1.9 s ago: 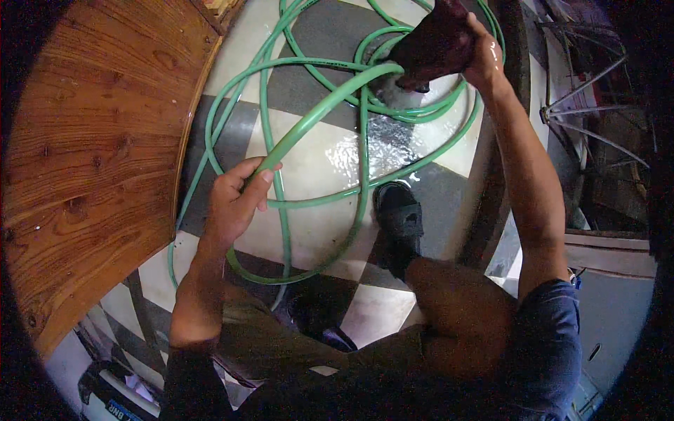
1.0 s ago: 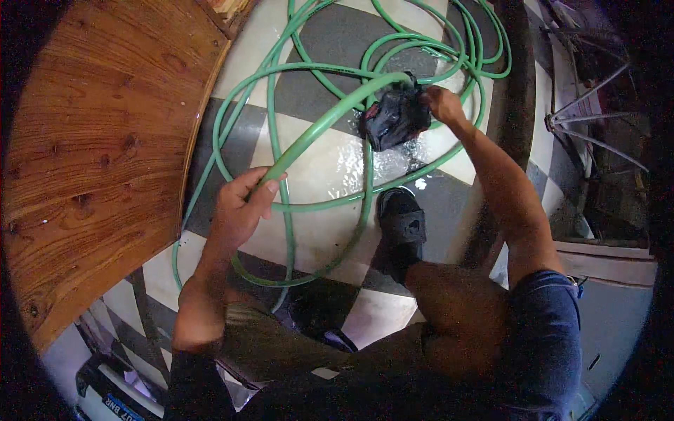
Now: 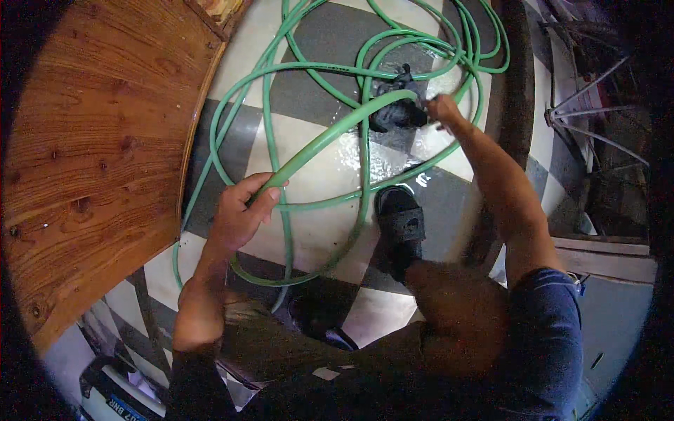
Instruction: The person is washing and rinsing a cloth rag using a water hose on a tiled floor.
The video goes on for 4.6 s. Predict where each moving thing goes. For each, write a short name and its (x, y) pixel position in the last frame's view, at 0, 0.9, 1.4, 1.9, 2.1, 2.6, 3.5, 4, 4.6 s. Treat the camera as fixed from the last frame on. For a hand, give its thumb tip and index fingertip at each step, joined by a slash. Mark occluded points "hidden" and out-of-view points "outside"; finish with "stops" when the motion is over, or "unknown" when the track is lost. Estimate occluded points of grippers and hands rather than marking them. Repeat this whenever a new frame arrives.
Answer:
green water hose: (334, 132) (350, 130) (329, 122) (328, 120) (333, 129) (342, 132) (339, 139) (331, 132) (356, 133)
dark maroon and grey cloth rag: (397, 111) (418, 106) (484, 62) (420, 99) (420, 99) (416, 102) (418, 119) stops
left hand: (278, 193)/(283, 186) (289, 194)/(295, 187) (279, 188)/(284, 181) (278, 187)/(283, 181) (281, 194)/(286, 187) (284, 195)/(290, 190) (283, 205)/(286, 196) (278, 198)/(283, 190) (295, 198)/(300, 189)
right hand: (422, 109)/(425, 109) (444, 81)/(438, 85) (515, 37)/(497, 32) (384, 142)/(375, 120) (417, 125)/(412, 115) (422, 111)/(415, 99) (423, 108)/(420, 101) (420, 103)/(417, 95) (431, 86)/(425, 87)

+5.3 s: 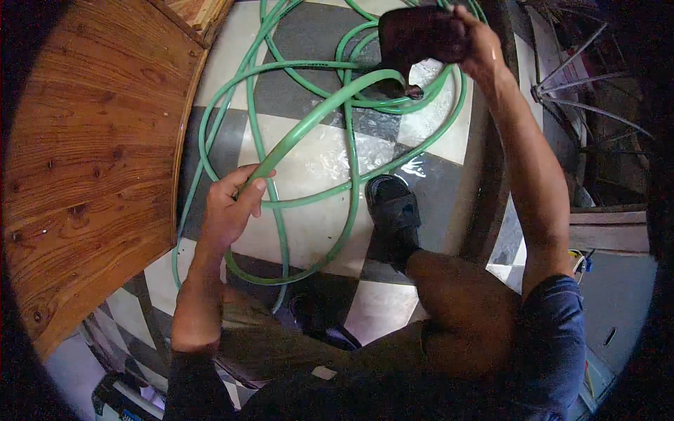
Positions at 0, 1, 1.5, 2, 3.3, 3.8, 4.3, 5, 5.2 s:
green water hose: (315, 115) (294, 118) (304, 114) (298, 109) (313, 118) (302, 112) (308, 128) (321, 127) (325, 124)
dark maroon and grey cloth rag: (419, 38) (386, 88) (410, 49) (391, 94) (413, 79) (416, 74) (399, 120) (408, 95) (399, 105)
left hand: (264, 182)/(270, 175) (244, 190)/(252, 182) (256, 182)/(263, 175) (248, 183)/(255, 176) (259, 185)/(266, 178) (254, 181)/(261, 175) (254, 192)/(263, 184) (265, 190)/(273, 182) (265, 189)/(272, 181)
right hand: (458, 11)/(448, 21) (402, 84)/(405, 81) outside/(446, 6) (408, 123)/(406, 124) (434, 37)/(428, 41) (445, 33)/(429, 36) (400, 99)/(401, 87) (424, 58)/(429, 61) (426, 66)/(431, 69)

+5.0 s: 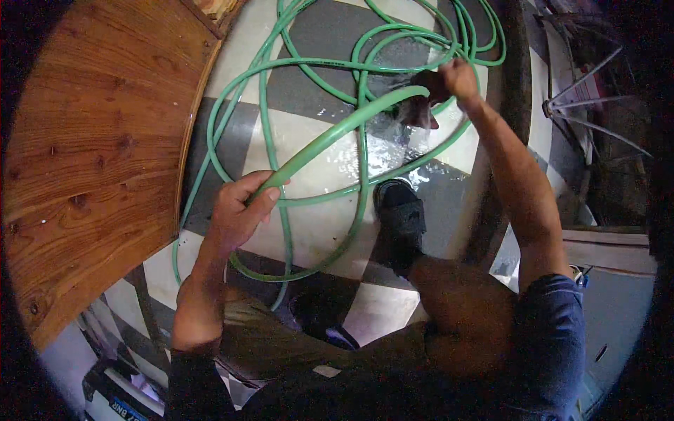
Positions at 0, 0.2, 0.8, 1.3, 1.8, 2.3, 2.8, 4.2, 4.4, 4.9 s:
green water hose: (337, 131) (341, 128) (313, 123) (327, 126) (332, 127) (320, 126) (311, 126) (321, 117) (320, 118) (298, 106)
dark maroon and grey cloth rag: (421, 101) (412, 110) (405, 111) (410, 112) (434, 75) (433, 114) (438, 121) (431, 109) (443, 86) (400, 110)
left hand: (277, 191)/(284, 183) (276, 190)/(283, 182) (258, 189)/(265, 181) (268, 189)/(274, 181) (276, 187)/(282, 181) (266, 190)/(273, 182) (254, 195)/(261, 184) (261, 191)/(267, 180) (260, 189)/(267, 180) (249, 180)/(256, 171)
right hand: (440, 66)/(444, 69) (442, 74)/(446, 76) (404, 105)/(408, 98) (409, 105)/(415, 94) (454, 39)/(443, 46) (453, 114)/(455, 115) (420, 103)/(426, 95) (441, 78)/(443, 85) (462, 42)/(460, 41) (370, 137)/(359, 125)

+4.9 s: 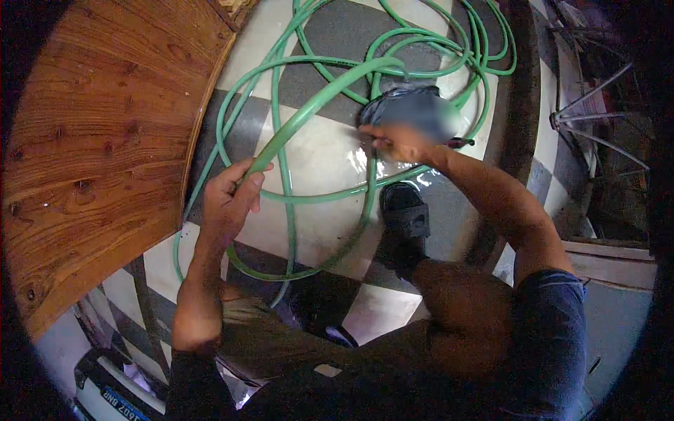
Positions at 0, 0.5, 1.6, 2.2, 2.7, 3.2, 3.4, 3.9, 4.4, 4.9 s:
green water hose: (314, 103) (322, 119) (342, 124) (331, 118) (335, 116) (321, 113) (340, 115) (353, 117) (325, 116) (326, 111)
dark maroon and grey cloth rag: (411, 114) (407, 115) (433, 93) (428, 105) (433, 117) (429, 123) (431, 105) (427, 98) (415, 107) (418, 105)
left hand: (261, 175)/(267, 167) (265, 186)/(273, 176) (277, 187)/(284, 177) (272, 183)/(280, 175) (267, 187)/(275, 177) (262, 185)/(269, 176) (275, 182)/(283, 173) (280, 183)/(288, 174) (258, 189)/(266, 179) (259, 184)/(267, 175)
right hand: (380, 138)/(370, 126) (436, 105)/(448, 97) (459, 56)/(455, 63) (453, 114)/(455, 114) (428, 102)/(432, 84) (417, 105)/(427, 98) (437, 71)/(440, 76) (463, 71)/(460, 79) (421, 115)/(426, 92) (426, 89)/(430, 82)

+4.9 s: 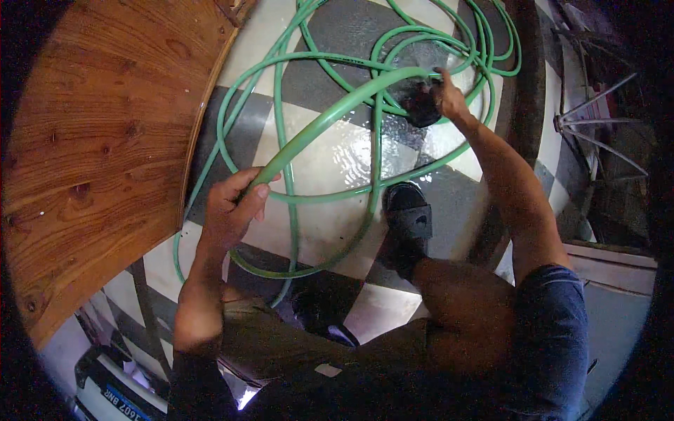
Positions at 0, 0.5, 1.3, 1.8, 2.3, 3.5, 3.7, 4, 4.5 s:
green water hose: (333, 113) (332, 116) (337, 118) (340, 119) (339, 112) (330, 118) (340, 118) (353, 123) (349, 119)
dark maroon and grey cloth rag: (422, 104) (418, 103) (417, 106) (418, 106) (454, 67) (440, 122) (431, 112) (433, 124) (450, 92)
left hand: (265, 188)/(273, 178) (265, 184)/(276, 174) (269, 191)/(278, 180) (272, 191)/(279, 181) (277, 181)/(284, 172) (272, 189)/(278, 179) (282, 186)/(287, 177) (291, 185)/(296, 177) (284, 184)/(290, 174)
right hand: (431, 89)/(435, 81) (427, 98)/(431, 82) (419, 96)/(420, 82) (423, 67)/(424, 63) (478, 24)/(476, 25) (429, 117)/(434, 96) (423, 103)/(425, 83) (422, 94)/(418, 87) (461, 41)/(454, 52)

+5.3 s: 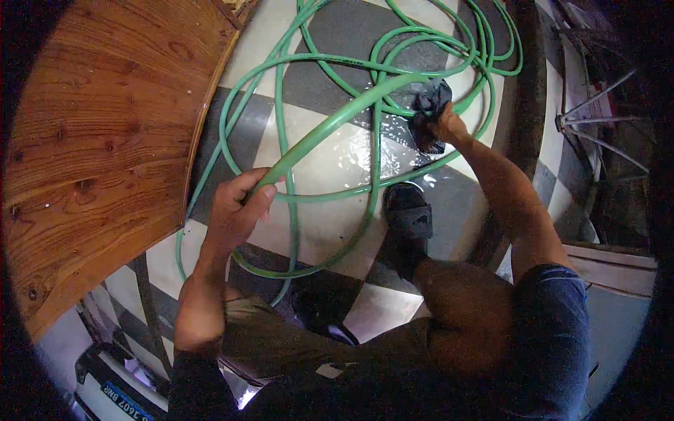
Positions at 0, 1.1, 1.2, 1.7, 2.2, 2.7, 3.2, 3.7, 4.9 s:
green water hose: (337, 119) (339, 112) (340, 111) (339, 113) (344, 116) (346, 123) (348, 114) (345, 115) (362, 97)
dark maroon and grey cloth rag: (430, 116) (432, 116) (435, 120) (435, 114) (431, 130) (435, 126) (459, 83) (456, 110) (447, 111)
left hand: (273, 187)/(278, 177) (269, 183)/(276, 174) (267, 184)/(275, 174) (270, 185)/(277, 173) (275, 185)/(281, 174) (273, 192)/(280, 179) (277, 182)/(284, 171) (275, 180)/(285, 171) (286, 153)/(292, 150)
right hand: (434, 124)/(449, 108) (426, 108)/(435, 93) (422, 114)/(428, 97) (441, 94)/(445, 84) (428, 135)/(444, 99) (439, 96)/(441, 96) (479, 31)/(486, 37) (473, 88)/(476, 94) (451, 83)/(452, 82)

